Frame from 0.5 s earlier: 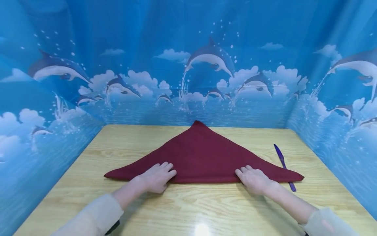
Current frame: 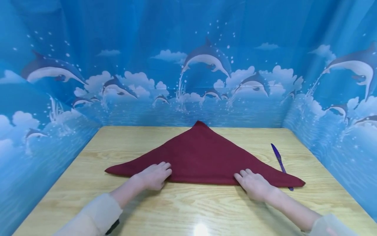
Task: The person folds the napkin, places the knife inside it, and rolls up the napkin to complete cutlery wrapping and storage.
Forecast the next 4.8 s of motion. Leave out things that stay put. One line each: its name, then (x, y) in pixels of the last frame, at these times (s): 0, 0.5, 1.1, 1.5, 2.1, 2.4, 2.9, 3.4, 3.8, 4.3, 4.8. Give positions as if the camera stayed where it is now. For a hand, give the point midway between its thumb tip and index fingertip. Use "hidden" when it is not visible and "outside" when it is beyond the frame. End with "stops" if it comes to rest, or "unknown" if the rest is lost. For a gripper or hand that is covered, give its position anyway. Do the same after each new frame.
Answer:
dark red cloth napkin: (201, 158) (200, 163) (199, 166) stops
iridescent purple table knife: (283, 168) (283, 168) (283, 168) (283, 168) (283, 168) (283, 168) (284, 170) (281, 165) (278, 164) (268, 152) (229, 159)
left hand: (165, 179) (160, 189) (160, 196) (165, 190) (169, 179) (167, 179) (169, 179) (170, 177) stops
right hand: (241, 182) (241, 185) (242, 187) (241, 189) (253, 165) (262, 157) (276, 161) (281, 164) (280, 165) (267, 152) (233, 162)

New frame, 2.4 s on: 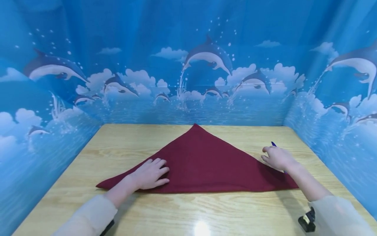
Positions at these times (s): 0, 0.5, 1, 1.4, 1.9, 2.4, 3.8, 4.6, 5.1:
iridescent purple table knife: (274, 145) (284, 167) (282, 163) (280, 161) (270, 149) (231, 156) (205, 187) stops
left hand: (168, 177) (169, 177) (171, 175) (171, 174) (171, 174) stops
right hand: (262, 155) (276, 159) (282, 163) (281, 163) (268, 150) (233, 160) (210, 188) (207, 188) (206, 189)

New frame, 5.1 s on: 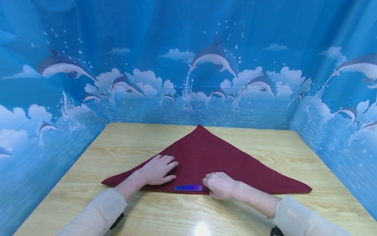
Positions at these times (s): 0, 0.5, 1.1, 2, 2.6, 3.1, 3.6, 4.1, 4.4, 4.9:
dark red cloth napkin: (203, 165) (203, 165) (203, 165) (203, 164) (204, 164) (207, 163) (208, 163) (209, 160) (209, 161) (210, 164)
left hand: (176, 171) (169, 174) (156, 188) (126, 171) (149, 162) (187, 172) (202, 178) (207, 179) (205, 176) (193, 184)
right hand: (210, 189) (210, 189) (209, 190) (209, 190) (208, 186) (213, 180) (214, 170) (206, 170) (204, 174) (222, 171)

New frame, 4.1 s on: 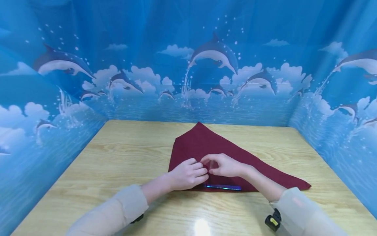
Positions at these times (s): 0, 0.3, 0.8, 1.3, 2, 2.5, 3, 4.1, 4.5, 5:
dark red cloth napkin: (208, 158) (208, 159) (209, 161) (212, 162) (214, 163) stops
left hand: (206, 177) (204, 174) (192, 182) (195, 186) (194, 190) (193, 193) (190, 192) (190, 190) (191, 187) (191, 186)
right hand: (205, 168) (203, 172) (221, 169) (230, 175) (235, 188) (235, 186) (261, 175) unknown

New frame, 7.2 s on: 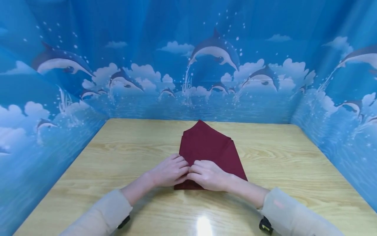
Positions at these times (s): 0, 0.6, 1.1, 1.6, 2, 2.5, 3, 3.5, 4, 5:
left hand: (189, 175) (190, 175) (178, 175) (175, 180) (184, 179) (191, 189) (187, 187) (186, 187) (187, 187) (188, 175)
right hand: (187, 176) (192, 177) (202, 173) (210, 185) (210, 187) (213, 188) (231, 190) (234, 187) (231, 189) (222, 177)

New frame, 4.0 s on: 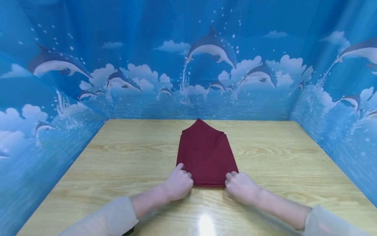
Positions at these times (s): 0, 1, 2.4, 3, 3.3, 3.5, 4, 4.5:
left hand: (186, 186) (187, 174) (183, 176) (183, 173) (189, 172) (193, 177) stops
right hand: (229, 187) (221, 175) (222, 179) (218, 174) (218, 172) (217, 171) (214, 168) (216, 171)

